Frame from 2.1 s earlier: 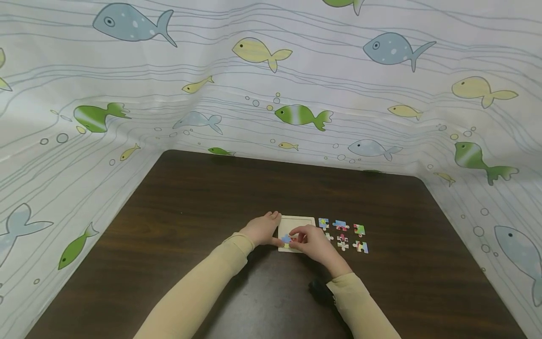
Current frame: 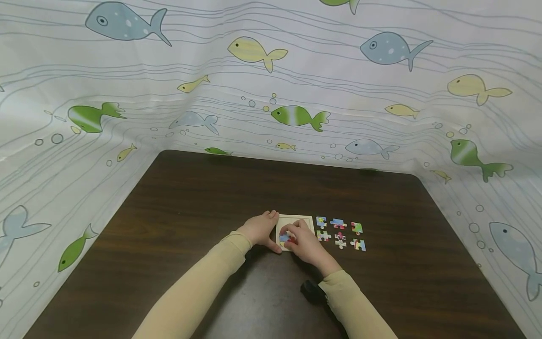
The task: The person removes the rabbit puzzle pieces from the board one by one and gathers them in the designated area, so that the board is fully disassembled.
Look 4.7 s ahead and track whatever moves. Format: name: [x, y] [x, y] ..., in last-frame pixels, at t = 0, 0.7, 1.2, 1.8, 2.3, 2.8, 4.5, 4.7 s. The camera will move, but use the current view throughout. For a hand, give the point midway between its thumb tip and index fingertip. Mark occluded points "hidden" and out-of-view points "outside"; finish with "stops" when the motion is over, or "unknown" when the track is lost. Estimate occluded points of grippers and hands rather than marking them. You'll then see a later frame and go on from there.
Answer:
blue and yellow puzzle piece: [285, 241] [287, 239] [291, 240] [304, 243] [313, 244] [319, 251] [325, 256] [325, 256]
right hand: [278, 242] [282, 237] [286, 238] [300, 238] [309, 241] [316, 245] [321, 251] [321, 250]

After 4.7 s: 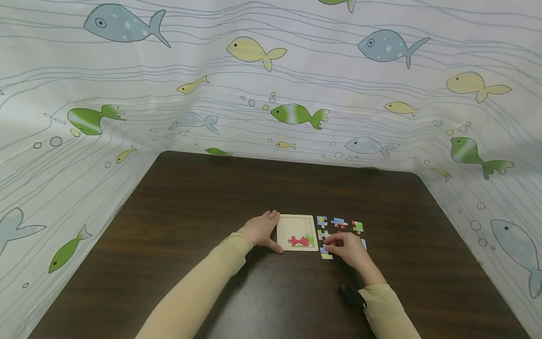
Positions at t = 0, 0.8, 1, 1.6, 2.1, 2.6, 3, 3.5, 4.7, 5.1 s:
right hand: [322, 248] [319, 242] [312, 240] [294, 240] [288, 241] [288, 245] [289, 245] [290, 244] [291, 239] [289, 239]

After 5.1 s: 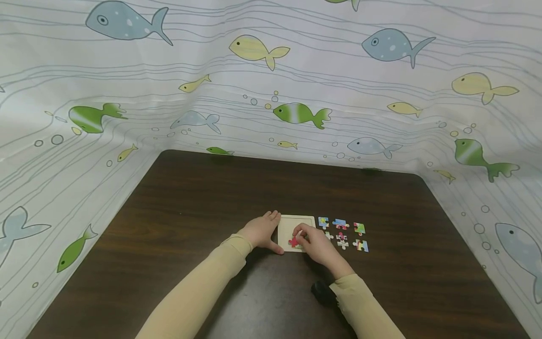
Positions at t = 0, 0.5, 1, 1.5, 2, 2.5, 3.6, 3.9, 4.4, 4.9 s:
red puzzle piece: [295, 242] [299, 240] [316, 242] [332, 247] [345, 252] [343, 256] [344, 257] [343, 258] [343, 258] hidden
right hand: [291, 240] [296, 238] [314, 240] [331, 244] [343, 250] [342, 254] [341, 254] [335, 248] [324, 244] [312, 244]

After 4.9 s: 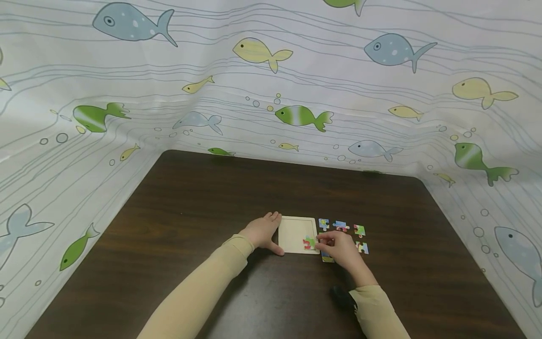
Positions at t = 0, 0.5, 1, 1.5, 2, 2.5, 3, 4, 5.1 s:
green and red puzzle piece: [310, 244] [309, 243] [310, 243] [309, 245] [310, 246] [311, 245] [312, 245] [343, 249] [364, 261]
right hand: [312, 245] [303, 245] [303, 246] [304, 248] [306, 250] [307, 248] [311, 245] [341, 248] [365, 259]

